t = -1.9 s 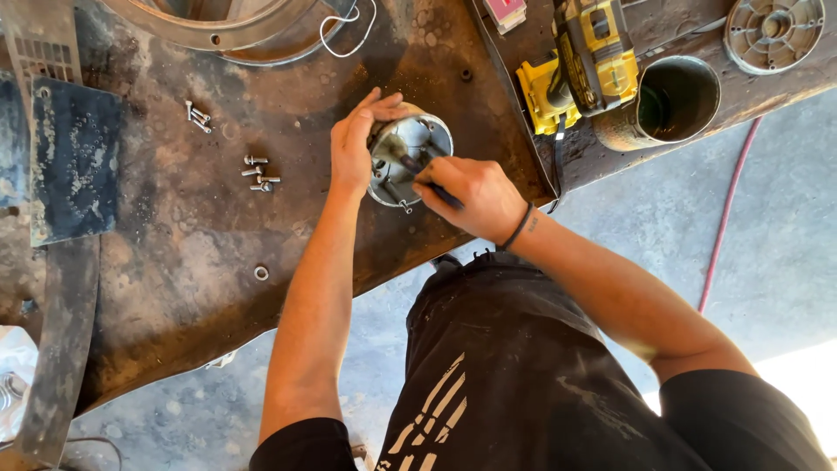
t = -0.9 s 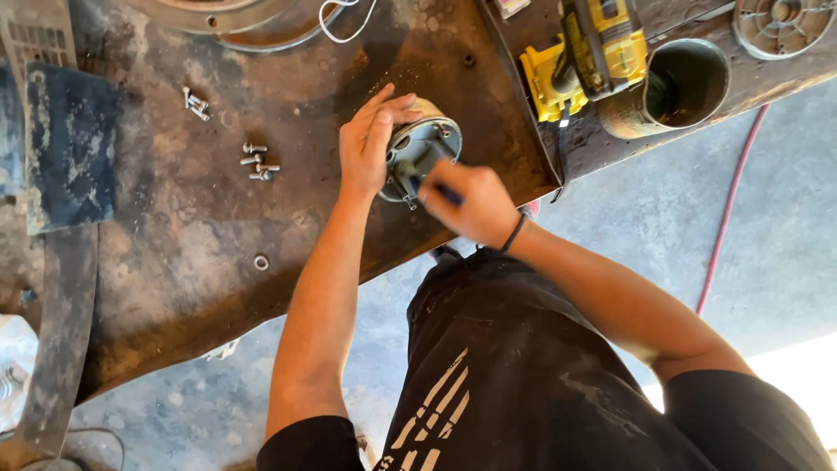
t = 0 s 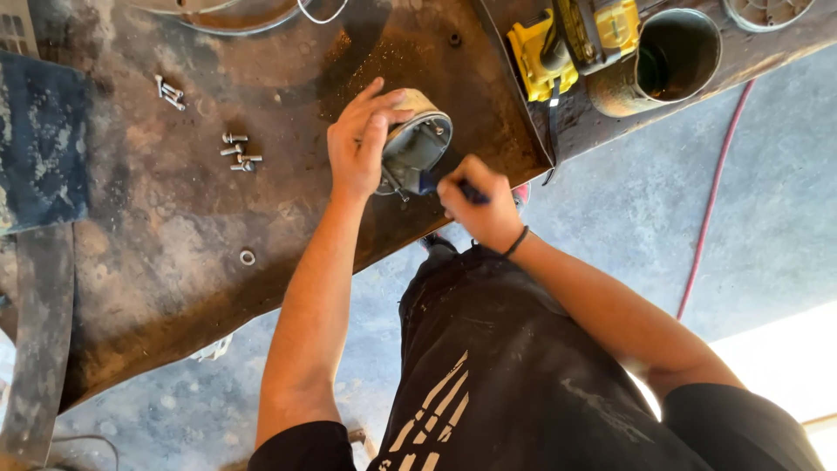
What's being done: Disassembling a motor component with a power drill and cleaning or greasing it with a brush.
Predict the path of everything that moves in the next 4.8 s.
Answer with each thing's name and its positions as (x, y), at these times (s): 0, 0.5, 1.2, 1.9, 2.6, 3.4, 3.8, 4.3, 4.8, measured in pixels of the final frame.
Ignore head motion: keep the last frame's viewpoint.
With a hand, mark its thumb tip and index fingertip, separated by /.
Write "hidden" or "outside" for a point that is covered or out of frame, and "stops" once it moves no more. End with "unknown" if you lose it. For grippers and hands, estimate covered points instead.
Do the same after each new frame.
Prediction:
round metal motor housing: (412, 141) (409, 137) (395, 143) (381, 154) (358, 168) (345, 176) (355, 182) (341, 189) (329, 197)
dark-handled paintbrush: (442, 186) (431, 182) (778, 97) (773, 64) (402, 198) (403, 229) (404, 223) (374, 244) (367, 233)
left hand: (380, 113)/(409, 114) (370, 111)/(402, 110) (366, 130)/(372, 113) (368, 135)/(365, 111) (328, 164)/(341, 135) (323, 187)/(308, 155) (368, 174)/(349, 134) (334, 191)/(317, 164) (307, 208)/(295, 181)
right hand: (441, 184)/(456, 190) (439, 174)/(447, 181) (822, 74)/(809, 102) (820, 39)/(813, 53) (396, 192)/(411, 198) (391, 241)/(412, 230) (390, 233)/(409, 220) (361, 261)/(381, 247) (372, 218)/(381, 232)

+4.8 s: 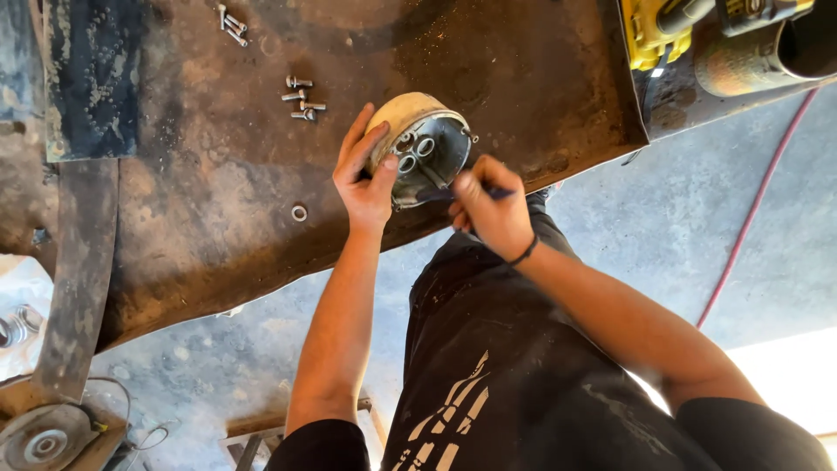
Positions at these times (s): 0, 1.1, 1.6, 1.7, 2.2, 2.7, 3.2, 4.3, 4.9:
round metal motor housing: (420, 148) (414, 137) (415, 136) (413, 138) (416, 128) (426, 121) (433, 123) (442, 124) (435, 137)
dark-handled paintbrush: (451, 194) (446, 144) (435, 176) (448, 146) (433, 167) (469, 126) (466, 122) outside (814, 93)
left hand: (396, 158)/(385, 127) (377, 124)/(372, 102) (375, 124)/(370, 103) (373, 126)/(368, 105) (361, 113)/(371, 97) (397, 87)/(392, 73) (421, 87)/(414, 69) (409, 98)/(400, 74) (421, 133)/(377, 98)
right hand: (461, 176)/(464, 194) (426, 165)/(447, 146) (427, 190)/(443, 175) (441, 164)/(462, 153) (419, 185)/(433, 164) (455, 154)/(485, 138) (461, 148)/(486, 144) outside unknown

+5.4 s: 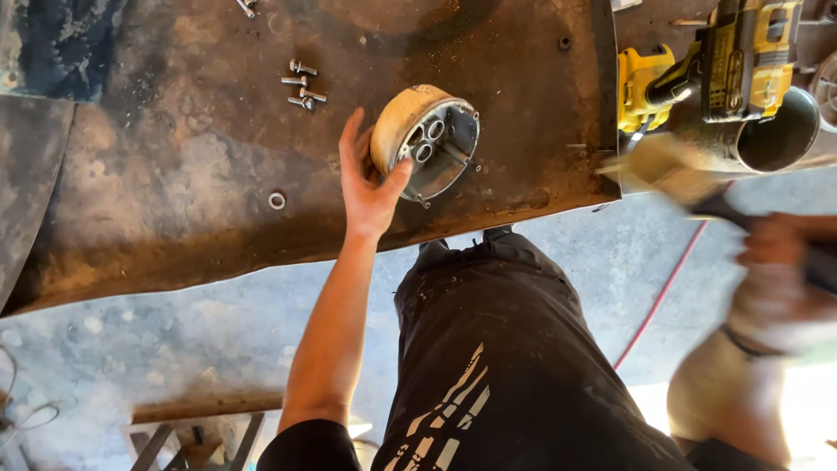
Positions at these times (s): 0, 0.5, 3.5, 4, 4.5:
round metal motor housing: (425, 143) (432, 150) outside (383, 397) (315, 280)
dark-handled paintbrush: (726, 209) (473, 214) hidden (835, 106) (835, 106)
left hand: (409, 161)/(359, 116) (413, 191)/(364, 130) outside (388, 437)/(353, 423) (306, 332)/(251, 293)
right hand: (773, 230)/(763, 236) (468, 213)/(485, 223) (439, 414)/(441, 400) (588, 390)/(591, 379) (591, 290)/(593, 281)

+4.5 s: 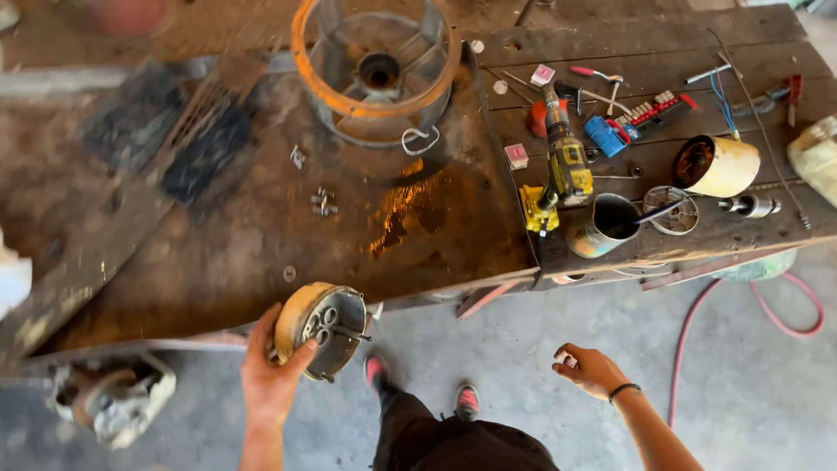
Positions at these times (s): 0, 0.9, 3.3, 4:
round metal motor housing: (320, 330) (361, 158) (350, 261) (350, 261)
long thin metal air wand: (758, 124) hidden outside outside
left hand: (313, 341)/(277, 309) (346, 167)/(359, 124) (486, 447)/(471, 439) outside
right hand: (555, 365)/(558, 363) (518, 414)/(518, 423) (788, 347)/(786, 350) outside

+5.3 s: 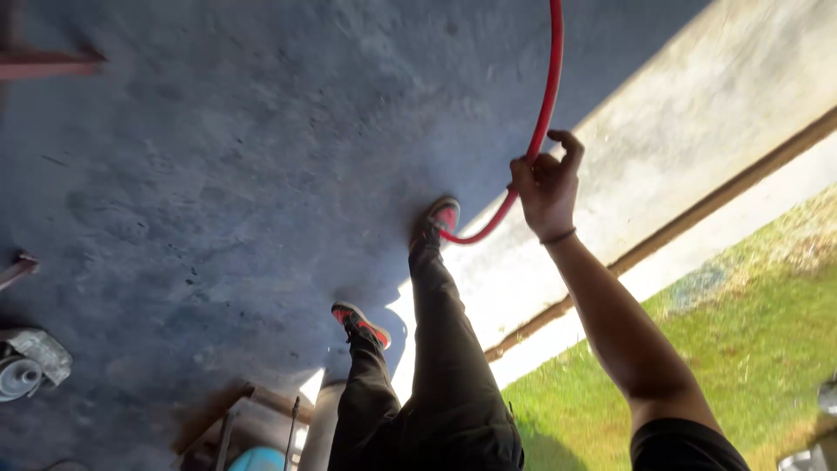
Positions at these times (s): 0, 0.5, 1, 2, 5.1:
long thin metal air wand: hidden (212, 431) outside outside outside
red air hose: (539, 137) (280, 285) outside outside outside
right hand: (513, 163)/(543, 142) (285, 358)/(279, 346) outside outside outside

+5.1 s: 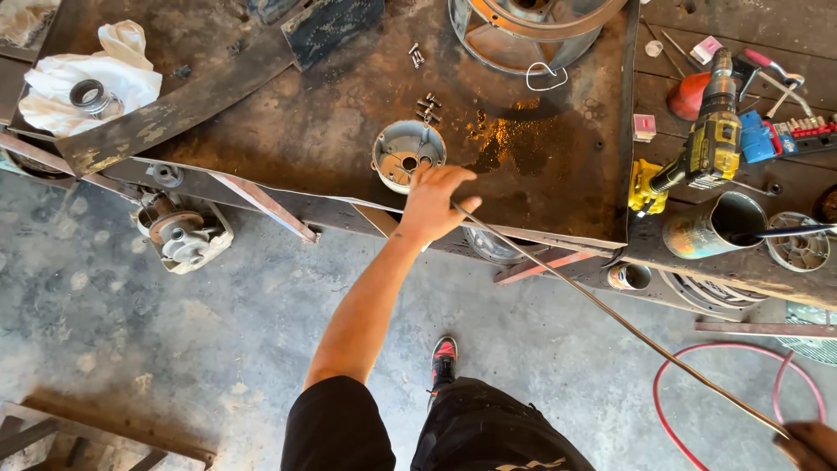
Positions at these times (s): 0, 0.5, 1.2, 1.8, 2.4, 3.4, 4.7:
round metal motor housing: (407, 154) (410, 157) (418, 145) (440, 155) (446, 160) (453, 156) (446, 141)
long thin metal air wand: (617, 317) (617, 288) (596, 321) (583, 339) (560, 334) (553, 322) (553, 338)
red air hose: (670, 360) (673, 358) (697, 370) (730, 402) (750, 411) (745, 390) (720, 376)
left hand: (478, 200)/(474, 177) (411, 155)/(375, 142) (401, 127)/(397, 102) (450, 139)/(421, 111) (456, 138)/(427, 114) (457, 143)/(440, 111) (454, 146)/(424, 91)
right hand: (758, 425)/(775, 445) (785, 420)/(783, 427) outside outside outside outside outside

